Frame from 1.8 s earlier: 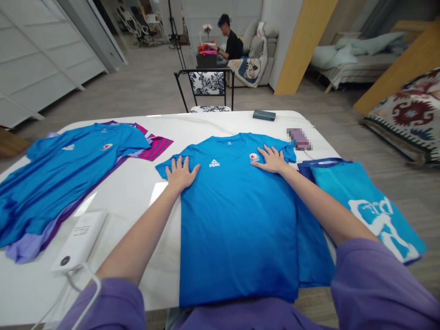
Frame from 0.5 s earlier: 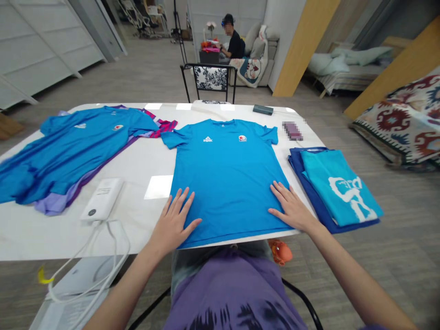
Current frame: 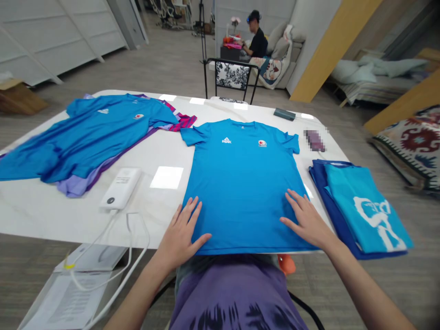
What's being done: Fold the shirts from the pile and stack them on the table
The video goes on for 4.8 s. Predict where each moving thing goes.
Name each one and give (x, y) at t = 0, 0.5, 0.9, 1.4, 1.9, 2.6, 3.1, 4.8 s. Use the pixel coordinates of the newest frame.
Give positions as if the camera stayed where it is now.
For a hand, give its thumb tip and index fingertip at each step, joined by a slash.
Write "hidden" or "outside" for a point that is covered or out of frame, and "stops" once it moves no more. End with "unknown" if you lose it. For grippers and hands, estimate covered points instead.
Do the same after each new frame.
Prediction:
blue T-shirt with chest logos: (244, 183) (242, 183) (238, 188) (241, 185) (257, 186) (256, 189) (253, 175) (252, 192)
left hand: (208, 232)/(203, 203) (183, 233)/(176, 233) (183, 236)/(177, 239) (192, 241)/(193, 242) (250, 247)/(252, 240) (242, 226)/(246, 201) (239, 223)/(240, 193) (326, 247)/(322, 242)
right hand: (281, 218)/(283, 192) (177, 138)/(185, 136) (172, 137)/(180, 131) (204, 111)/(202, 114) (255, 132)/(260, 127) (228, 120)/(230, 122) unknown

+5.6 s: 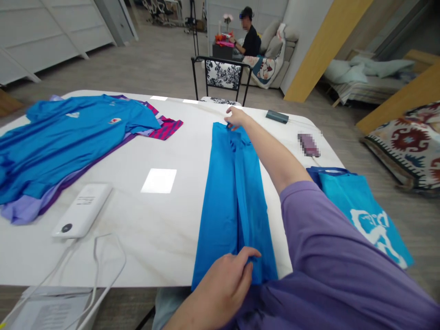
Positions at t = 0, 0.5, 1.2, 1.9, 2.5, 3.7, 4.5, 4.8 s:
blue T-shirt with chest logos: (235, 197) (235, 199) (235, 200) (234, 189) (235, 184) (237, 205) (238, 217) (241, 245)
left hand: (251, 277)/(261, 250) (227, 222)/(226, 214) (222, 157)/(223, 154) (215, 135)/(214, 135) (214, 133)/(212, 133) (231, 155)/(229, 140) (199, 291)/(223, 293) outside
right hand: (224, 117)/(228, 114) (241, 156)/(243, 154) (250, 289)/(240, 266) (253, 128)/(252, 127) (251, 126)/(251, 126) (249, 158)/(248, 150) (276, 285)/(259, 276) outside

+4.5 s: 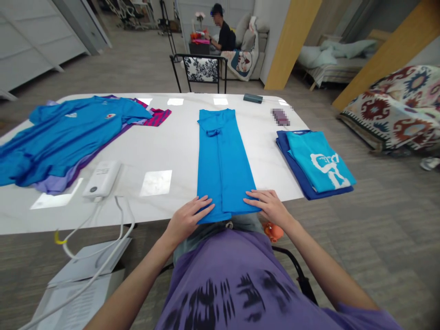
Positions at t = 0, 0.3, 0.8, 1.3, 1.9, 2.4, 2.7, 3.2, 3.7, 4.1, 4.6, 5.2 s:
blue T-shirt with chest logos: (223, 163) (227, 180) (225, 147) (225, 158) (260, 124) (368, 152) (318, 162) (320, 161) stops
blue T-shirt with chest logos: (62, 138) (62, 138) (62, 138) (62, 138) (62, 138) (62, 138) (62, 138) (62, 138) (62, 138) (77, 139) (74, 134) (175, 149)
left hand: (201, 214)/(216, 205) (202, 246)/(219, 232) (203, 112)/(202, 121) (209, 135)/(200, 132) (238, 104)/(233, 87) (339, 94)/(337, 89) (298, 137)/(295, 125) (227, 142)/(219, 130) (76, 157)/(74, 154) (66, 165)/(65, 164) (34, 136)/(37, 136) (214, 151)/(213, 153)
right hand: (257, 207)/(243, 201) (267, 229)/(255, 230) (246, 118)/(247, 123) (234, 135)/(240, 133) (294, 108)/(295, 107) (409, 93)/(417, 85) (326, 135)/(332, 127) (305, 149)/(307, 136) (196, 132)/(198, 132) (142, 120)/(141, 121) (137, 97)/(139, 94) (223, 104)/(230, 95)

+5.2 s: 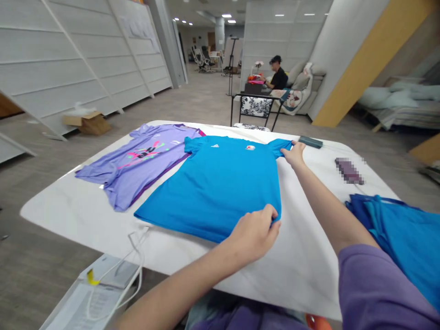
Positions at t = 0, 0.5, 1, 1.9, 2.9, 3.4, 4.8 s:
blue T-shirt with chest logos: (220, 183) (300, 223) (286, 236) (262, 221) (272, 209) (268, 221) (287, 222)
left hand: (281, 225)/(276, 222) (277, 242)/(278, 224) (241, 240)/(244, 222) (246, 154)/(240, 146) (243, 225)/(238, 203) (208, 256)/(198, 247) (263, 301)/(270, 297)
right hand: (282, 150)/(291, 141) (318, 206)/(321, 191) (312, 243)/(315, 215) (296, 161)/(301, 158) (312, 245)/(313, 218) (270, 237)/(267, 213) (284, 150)/(284, 154)

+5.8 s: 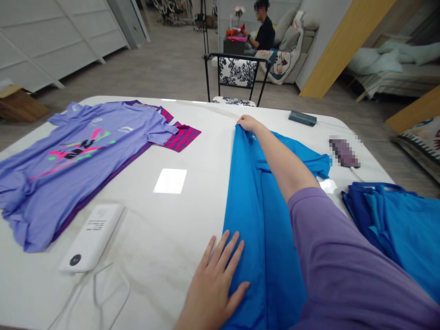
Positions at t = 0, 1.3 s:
blue T-shirt with chest logos: (272, 215) (282, 228)
left hand: (245, 279)/(248, 243) (255, 303)/(251, 254)
right hand: (236, 126)/(237, 126) (289, 156)/(288, 150)

